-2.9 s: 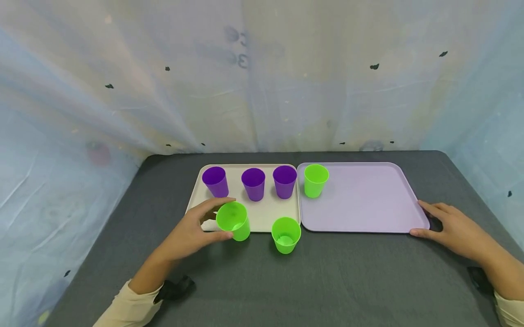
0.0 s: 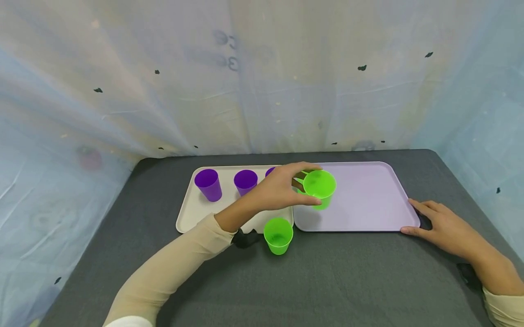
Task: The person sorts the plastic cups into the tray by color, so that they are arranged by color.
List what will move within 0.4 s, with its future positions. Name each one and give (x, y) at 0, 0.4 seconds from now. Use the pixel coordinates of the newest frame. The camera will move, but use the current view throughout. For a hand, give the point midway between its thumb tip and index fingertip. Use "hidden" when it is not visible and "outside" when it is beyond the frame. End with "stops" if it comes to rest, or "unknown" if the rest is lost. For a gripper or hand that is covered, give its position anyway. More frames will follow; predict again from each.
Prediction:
green plastic cup: (319, 189) (330, 184)
left hand: (319, 187) (330, 183)

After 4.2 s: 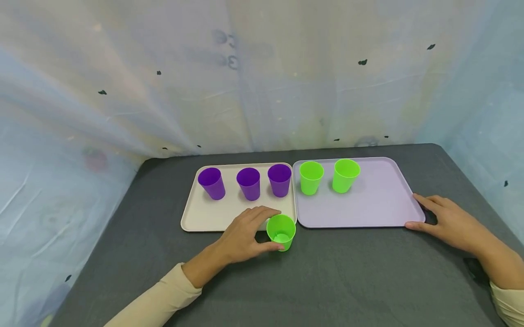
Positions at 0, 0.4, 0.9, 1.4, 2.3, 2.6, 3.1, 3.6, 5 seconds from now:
green plastic cup: (281, 233) (283, 231) (295, 233) (308, 224) (337, 221) (350, 213) (367, 194) (382, 174) (380, 174)
left hand: (279, 232) (280, 234) (293, 236) (307, 228) (336, 223) (348, 215) (366, 193) (384, 168) (380, 169)

